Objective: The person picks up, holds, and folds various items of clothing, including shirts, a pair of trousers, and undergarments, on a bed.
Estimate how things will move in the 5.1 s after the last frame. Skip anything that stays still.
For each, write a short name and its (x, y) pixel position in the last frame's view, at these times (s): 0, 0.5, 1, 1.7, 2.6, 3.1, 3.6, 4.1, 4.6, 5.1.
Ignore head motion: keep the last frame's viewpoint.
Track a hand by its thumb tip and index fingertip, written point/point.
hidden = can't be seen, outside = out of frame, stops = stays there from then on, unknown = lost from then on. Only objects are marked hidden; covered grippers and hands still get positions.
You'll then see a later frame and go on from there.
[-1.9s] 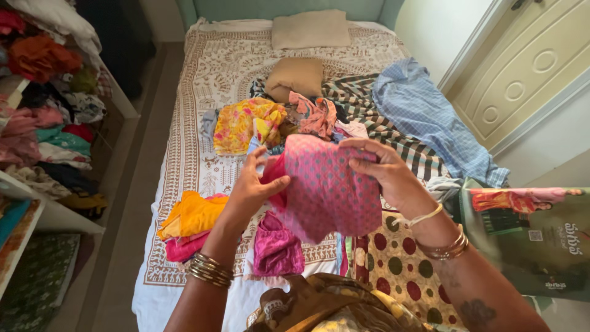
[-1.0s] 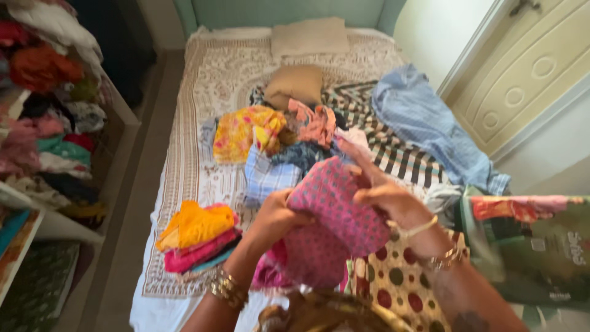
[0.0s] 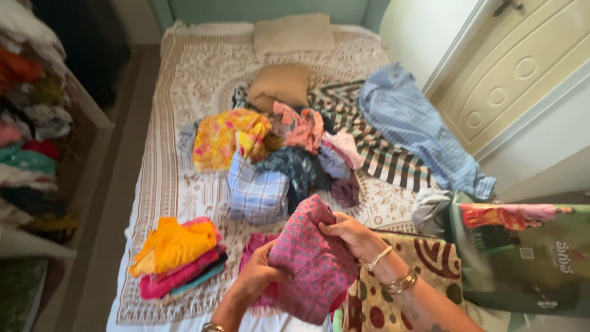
pink dotted garment: (312, 258) (302, 288) (267, 275) (269, 270) stops
pale pink blouse: (343, 147) (343, 147) (343, 147) (343, 147) (327, 153) (301, 213) (306, 190) (287, 248) (290, 260) (328, 277)
grey-blue garment: (334, 164) (334, 164) (334, 164) (334, 164) (328, 193) (315, 266) stops
small dark pink garment: (336, 152) (336, 152) (336, 152) (336, 152) (318, 172) (295, 242) (309, 244) stops
left hand: (289, 281)/(295, 244) (274, 302)/(279, 278) (267, 271)/(266, 256) (275, 258)/(271, 247) (273, 266)/(263, 257) (270, 284)/(260, 257) (256, 290)/(251, 279) (277, 258)/(277, 238) (253, 227)/(284, 217) (287, 212)/(289, 200)
right hand: (319, 225)/(312, 222) (296, 251)/(289, 248) (269, 246)/(267, 240) (298, 202)/(293, 195) (332, 175)/(326, 168) (301, 249)/(304, 236) (322, 193)/(326, 194) (343, 204)/(331, 196) (355, 208)/(347, 201) (352, 226)/(346, 223)

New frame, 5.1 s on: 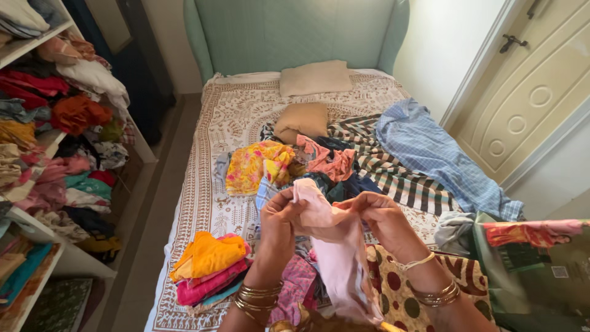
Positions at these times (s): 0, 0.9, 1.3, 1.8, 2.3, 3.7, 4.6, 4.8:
pale pink blouse: (336, 244) (338, 237) (326, 235) (329, 227) (309, 245) (329, 222) (317, 213) (321, 219)
left hand: (302, 200)/(304, 191) (314, 204)/(312, 180) (316, 193)/(317, 184) (297, 195)/(295, 192) (251, 179)/(262, 172) (221, 178)/(223, 177) (166, 165)/(170, 154) (185, 162)/(186, 156)
right hand: (358, 212)/(353, 209) (351, 200)/(341, 184) (343, 203)/(336, 178) (360, 189)/(349, 186) (390, 171)/(380, 156) (384, 153)/(386, 163) (435, 142)/(428, 147) (427, 148)/(420, 153)

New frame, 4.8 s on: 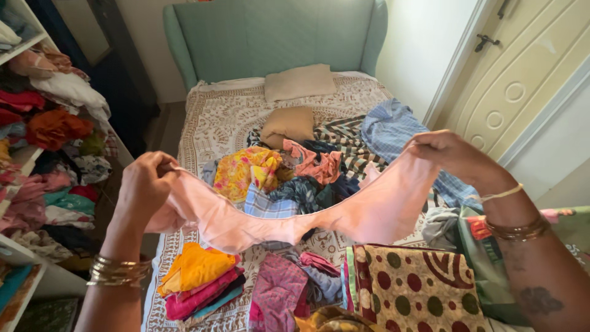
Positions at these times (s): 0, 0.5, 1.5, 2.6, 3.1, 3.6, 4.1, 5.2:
pale pink blouse: (309, 223) (318, 238) (310, 255) (318, 255) (294, 226) (294, 227) (317, 209) (308, 218)
left hand: (172, 172)/(173, 166) (227, 194)/(227, 189) (294, 197)/(307, 175) (319, 202)/(320, 191) (281, 174)/(283, 172) (274, 174)/(274, 167) (270, 188)/(272, 176) (263, 201)/(266, 195)
right hand: (411, 149)/(404, 154) (364, 176)/(368, 178) (319, 212)/(314, 206) (318, 197)/(323, 192) (333, 235)/(336, 232) (333, 220)/(343, 216) (363, 173)/(363, 173) (359, 181)/(362, 181)

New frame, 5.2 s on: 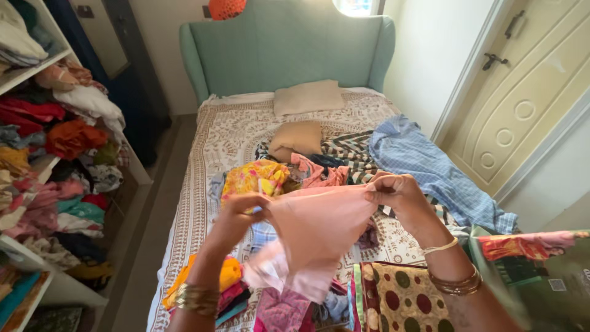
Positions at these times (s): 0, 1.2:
left hand: (268, 214)/(270, 208) (277, 170)/(280, 162)
right hand: (363, 197)/(366, 196) (347, 237)/(334, 237)

